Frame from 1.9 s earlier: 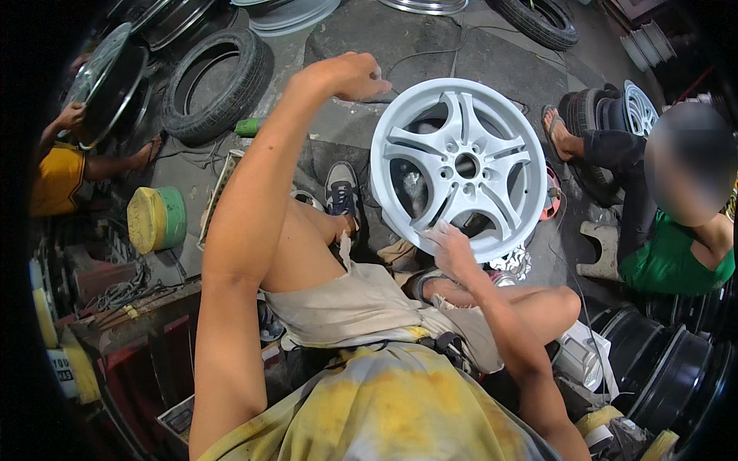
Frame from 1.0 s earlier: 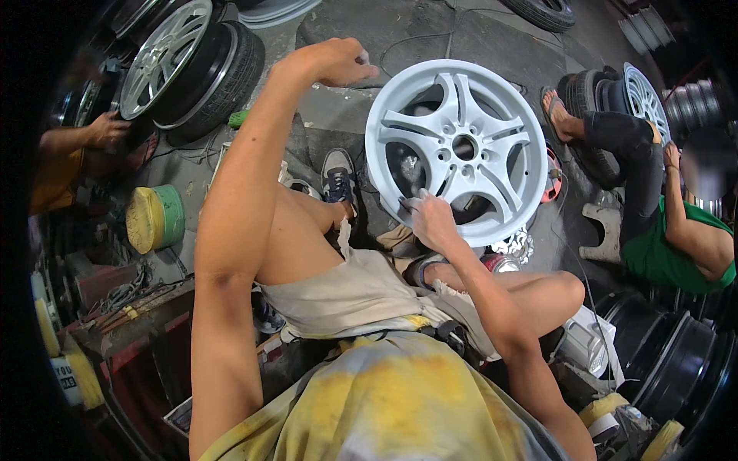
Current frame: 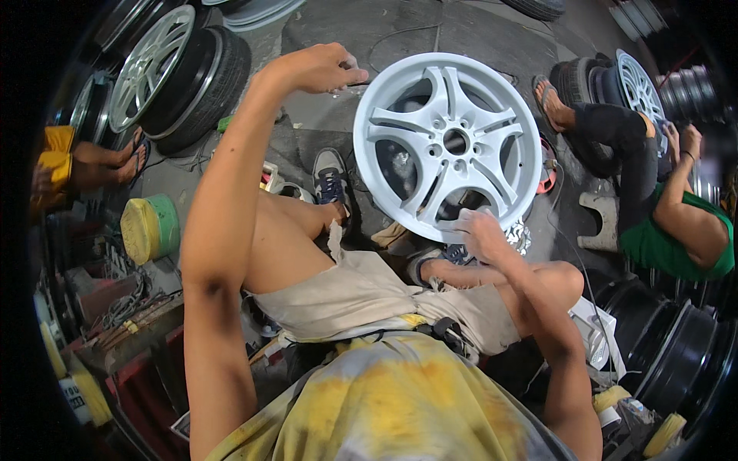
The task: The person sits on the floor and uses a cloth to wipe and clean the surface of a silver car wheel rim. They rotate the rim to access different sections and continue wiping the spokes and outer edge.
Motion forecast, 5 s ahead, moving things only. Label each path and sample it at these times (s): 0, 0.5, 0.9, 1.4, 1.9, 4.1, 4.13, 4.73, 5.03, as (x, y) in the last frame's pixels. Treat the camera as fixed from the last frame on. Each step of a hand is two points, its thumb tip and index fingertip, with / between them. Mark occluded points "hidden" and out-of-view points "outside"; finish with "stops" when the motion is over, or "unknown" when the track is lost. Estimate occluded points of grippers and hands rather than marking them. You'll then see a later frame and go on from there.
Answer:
small grey wiping cloth: (452, 226) (498, 201) (500, 224) (548, 158) (414, 215) (407, 212) (415, 218) (407, 208) (420, 213)
left hand: (371, 79)/(353, 83) (415, 106)/(399, 102) (418, 117)/(399, 123) (437, 158)/(405, 166) (373, 78)/(355, 93) (365, 93)/(354, 101) (361, 93)/(351, 101) (360, 86)/(346, 93) (356, 90)/(342, 96)
right hand: (460, 235)/(443, 225) (500, 197)/(499, 195) (503, 212)/(495, 218) (546, 160)/(545, 162) (417, 221)/(408, 216) (415, 215)/(406, 211) (421, 218)/(411, 214) (412, 217)/(404, 211) (422, 226)/(415, 221)

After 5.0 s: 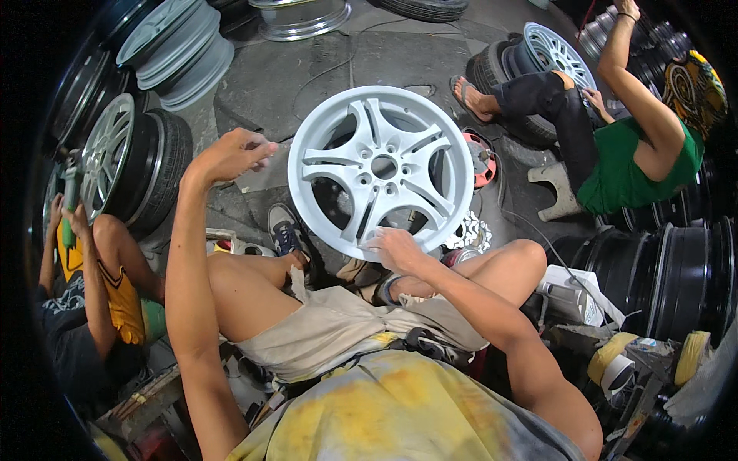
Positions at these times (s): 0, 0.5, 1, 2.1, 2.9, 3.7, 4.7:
small grey wiping cloth: (370, 240) (414, 234) (445, 232) (398, 227) (343, 227) (342, 221) (362, 238)
left hand: (275, 148)/(267, 156) (294, 157)/(281, 163) (355, 157)/(340, 154) (332, 131)/(313, 133) (308, 147)/(299, 150) (306, 141)/(295, 144) (284, 144)/(272, 148)
right hand: (375, 251)/(368, 248) (420, 232)/(416, 230) (447, 223)/(443, 228) (404, 229)/(399, 230) (352, 238)/(344, 229) (350, 237)/(341, 227) (363, 240)/(353, 234)

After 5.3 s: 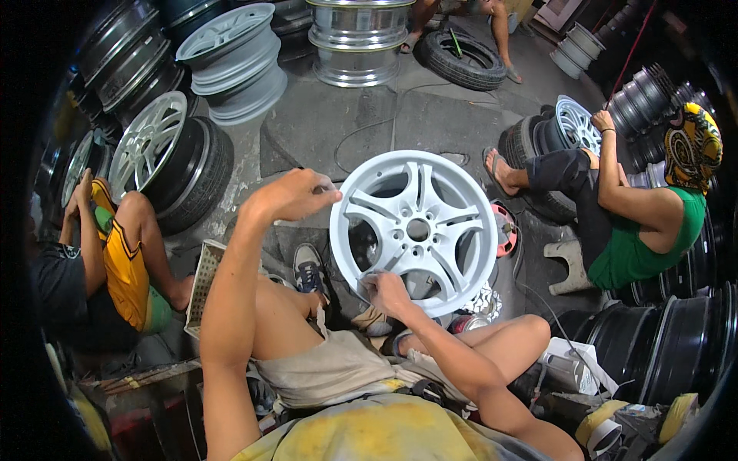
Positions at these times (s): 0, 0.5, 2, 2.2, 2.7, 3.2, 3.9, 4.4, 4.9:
small grey wiping cloth: (368, 284) (352, 251) (358, 188) (346, 203) (356, 228) (414, 162) (522, 221) (497, 223) (496, 226)
left hand: (340, 195)/(332, 194) (326, 209)/(320, 205) (296, 214)/(288, 211) (297, 216)/(290, 210) (313, 220)/(304, 212) (333, 219)/(323, 209) (343, 215)/(330, 207) (351, 217)/(338, 214) (343, 208)/(331, 206)
right hand: (374, 288)/(368, 283) (352, 256)/(354, 255) (355, 190)/(357, 193) (347, 203)/(349, 202) (359, 225)/(357, 221) (414, 167)/(412, 160) (523, 216)/(524, 216) (500, 232)/(505, 224) (500, 227)/(504, 221)

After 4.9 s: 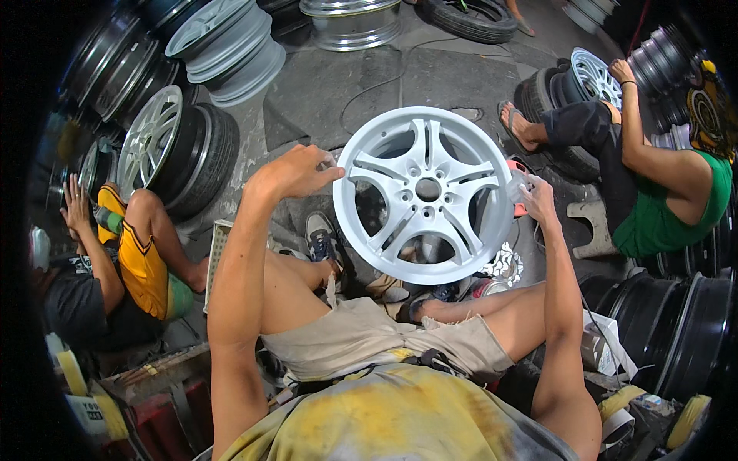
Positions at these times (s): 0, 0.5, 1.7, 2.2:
small grey wiping cloth: (517, 184) (511, 183) (397, 195) (390, 205)
right hand: (521, 185)/(526, 179) (511, 180)/(512, 177) (396, 208)/(394, 188) (396, 221)/(391, 200)

